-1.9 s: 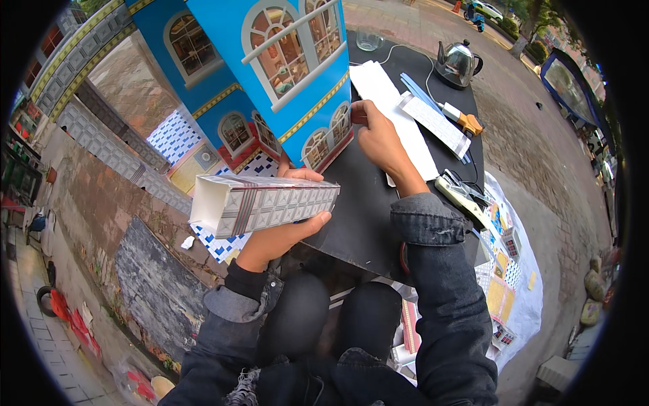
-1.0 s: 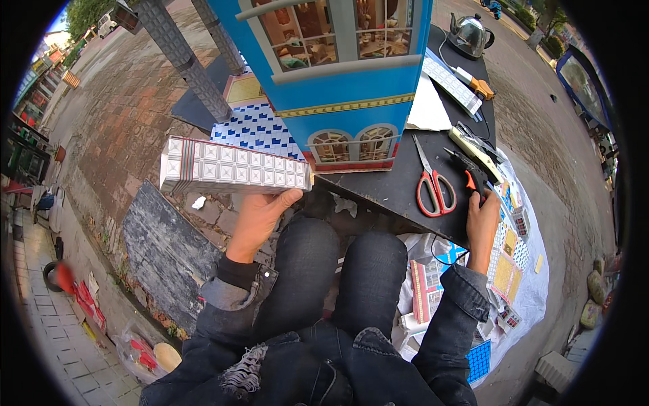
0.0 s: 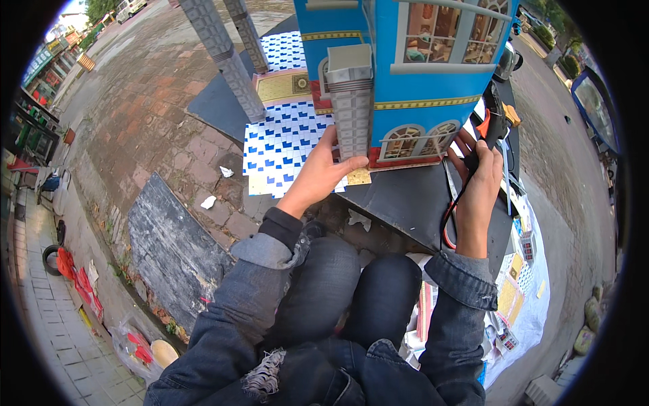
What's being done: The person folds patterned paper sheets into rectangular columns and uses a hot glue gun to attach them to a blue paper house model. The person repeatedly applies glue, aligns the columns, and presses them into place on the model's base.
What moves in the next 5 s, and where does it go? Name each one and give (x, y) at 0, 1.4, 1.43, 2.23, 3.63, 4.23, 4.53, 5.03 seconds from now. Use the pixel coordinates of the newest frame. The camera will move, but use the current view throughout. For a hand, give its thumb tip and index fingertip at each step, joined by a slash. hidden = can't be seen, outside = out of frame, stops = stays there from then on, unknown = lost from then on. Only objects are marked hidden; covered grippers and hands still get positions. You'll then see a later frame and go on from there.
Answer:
grey stone-patterned paper column: (351, 110) (295, 138) (295, 138) (329, 125) (332, 125) (344, 127) stops
black hot glue gun with orange trigger: (494, 124) (496, 208) (496, 208) (474, 200) (469, 198) (466, 197) stops
left hand: (367, 161)/(351, 133) (338, 186)/(335, 171) (338, 186)/(335, 171) (350, 184)/(335, 165) (346, 176)/(337, 147) (353, 180)/(344, 157) stops
right hand: (485, 140)/(478, 136) (475, 227)/(476, 219) (474, 227)/(476, 219) (453, 227)/(463, 214) (450, 224)/(459, 210) (446, 223)/(456, 208) stops

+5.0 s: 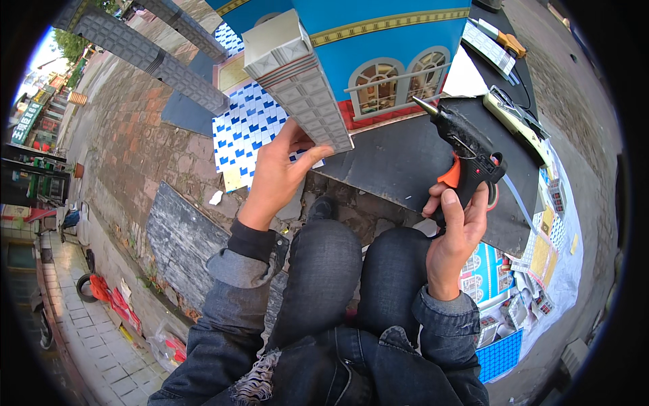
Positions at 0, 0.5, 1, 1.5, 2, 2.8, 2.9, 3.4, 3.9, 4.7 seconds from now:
grey stone-patterned paper column: (301, 89) (294, 89) (259, 150) (266, 163) (265, 161) (255, 159) (254, 159) (249, 160) (251, 159) (254, 159)
black hot glue gun with orange trigger: (469, 150) (466, 154) (408, 203) (409, 198) (399, 201) (399, 206) (395, 204) (386, 218) (386, 220) (405, 216)
left hand: (330, 149)/(317, 121) (327, 149)/(316, 122) (241, 171)/(279, 141) (244, 187)/(282, 157) (244, 182)/(281, 155) (250, 182)/(279, 152) (252, 182)/(279, 152) (249, 180)/(277, 154) (242, 183)/(273, 152) (242, 183)/(275, 151)
right hand: (448, 188)/(461, 167) (452, 186)/(456, 163) (387, 242)/(403, 204) (387, 236)/(404, 206) (383, 239)/(398, 209) (374, 249)/(398, 212) (372, 246)/(395, 210) (371, 254)/(392, 221) (370, 256)/(394, 224) (387, 252)/(400, 225)

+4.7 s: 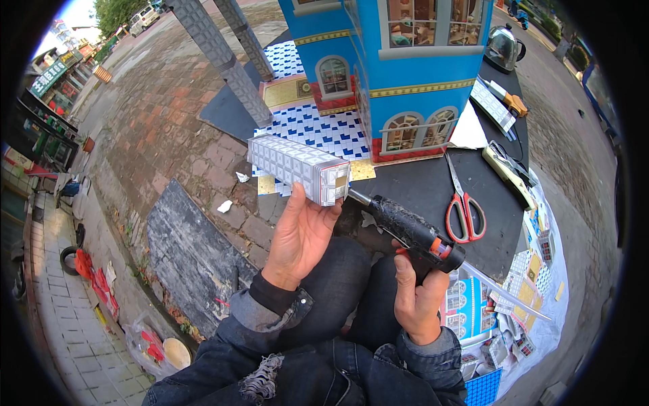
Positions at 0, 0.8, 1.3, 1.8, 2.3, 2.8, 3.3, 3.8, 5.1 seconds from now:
grey stone-patterned paper column: (299, 168) (306, 171) (304, 170) (306, 137) (313, 143) (319, 154) (319, 145) (320, 142) (333, 121)
black hot glue gun with orange trigger: (414, 231) (415, 221) (415, 221) (474, 214) (470, 213) (472, 215) (472, 215) (472, 215) (509, 206)
left hand: (287, 185)/(316, 166) (294, 189)/(320, 170) (298, 189)/(320, 169) (340, 178)/(333, 157) (344, 183)/(339, 164) (349, 184)/(349, 176) (347, 185)/(344, 172) (347, 183)/(345, 171) (350, 174)/(344, 152)
right hand: (397, 258)/(408, 238) (394, 252)/(419, 227) (403, 248)/(420, 224) (457, 238)/(472, 218) stops

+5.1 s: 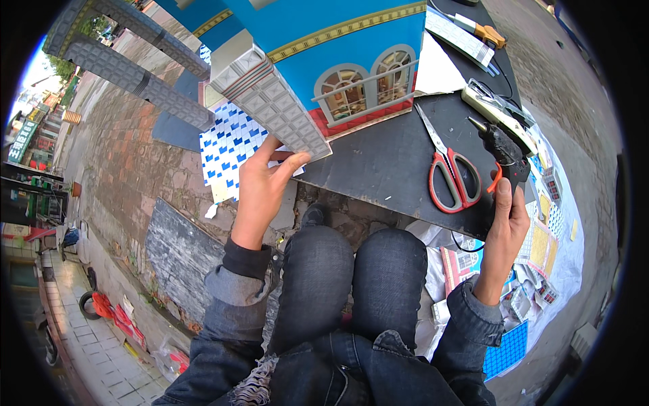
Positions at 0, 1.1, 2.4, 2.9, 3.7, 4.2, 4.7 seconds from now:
grey stone-patterned paper column: (272, 101) (280, 100) (292, 103) (290, 105) (289, 104) (279, 105) (272, 107)
black hot glue gun with orange trigger: (506, 156) (503, 149) hidden hidden hidden hidden (489, 150)
left hand: (305, 156)/(294, 133) (307, 156)/(296, 131) (313, 156)/(293, 123) (312, 157)/(296, 124) (314, 154)/(296, 121) (308, 156)/(296, 136) (282, 131)/(262, 103)
right hand: (502, 179)/(497, 201) (501, 159)/(505, 181) (301, 81)/(305, 72) (309, 82)/(313, 77) (304, 93)/(301, 87) (307, 78)/(272, 31) (504, 159)/(511, 160)

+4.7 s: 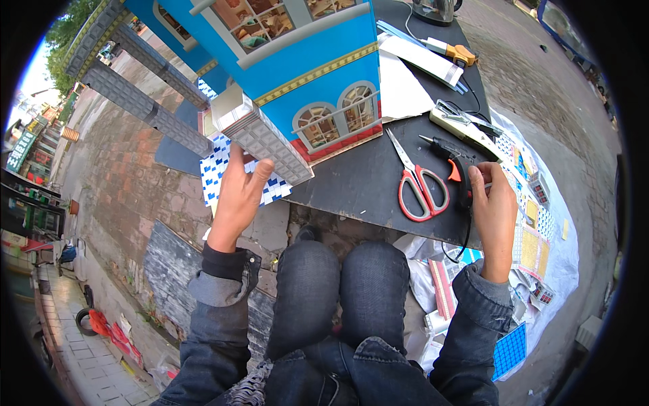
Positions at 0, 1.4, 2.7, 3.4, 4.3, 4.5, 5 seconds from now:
grey stone-patterned paper column: (262, 138) (267, 139) (268, 138) (269, 140) (277, 140) stops
black hot glue gun with orange trigger: (456, 162) (334, 156) (331, 172) (335, 187) (454, 160) (451, 162) (454, 170)
left hand: (270, 159)/(253, 134) (224, 101)/(244, 100) (228, 101)/(248, 97) (229, 101)/(250, 95) (233, 98)/(251, 92) (238, 97)/(227, 91) (239, 103)/(224, 95)
right hand: (471, 169)/(479, 169) (319, 189)/(335, 165) (315, 206)/(332, 180) (324, 215)/(342, 191) (453, 176)/(466, 193) (456, 174)/(471, 182) (369, 85)/(386, 55)

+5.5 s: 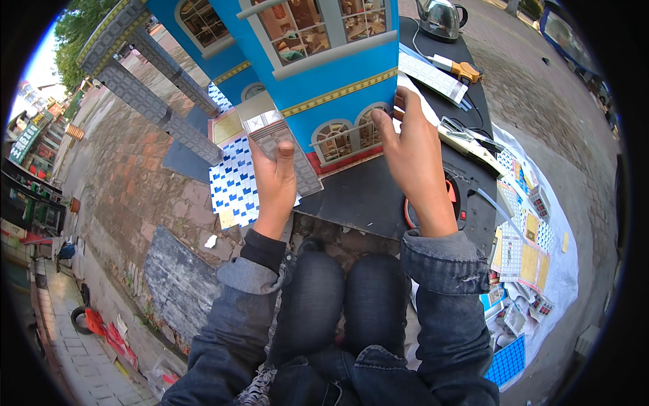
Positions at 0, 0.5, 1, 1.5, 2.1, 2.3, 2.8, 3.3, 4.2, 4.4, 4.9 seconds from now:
grey stone-patterned paper column: (286, 150) (275, 148) (277, 148) (278, 148) (281, 148) (282, 147) (291, 151) (295, 149) (302, 145) stops
left hand: (287, 144)/(268, 115) (310, 200)/(296, 169) (303, 191)/(289, 167) (304, 191)/(289, 168) (302, 189)/(293, 169) (302, 191)/(293, 167) (308, 193)/(293, 167) (307, 193)/(295, 167) (253, 197)/(236, 174) (223, 212)/(222, 211) (236, 209)/(243, 212)
right hand: (377, 112)/(394, 96) (376, 133)/(392, 126) (378, 131)/(394, 132) (376, 133)/(393, 133) (374, 135)/(392, 133) (377, 136)/(393, 134) (379, 141)/(394, 135) (374, 141)/(392, 126) (395, 112)/(411, 113) (423, 90)/(439, 76) (439, 67)/(450, 73)

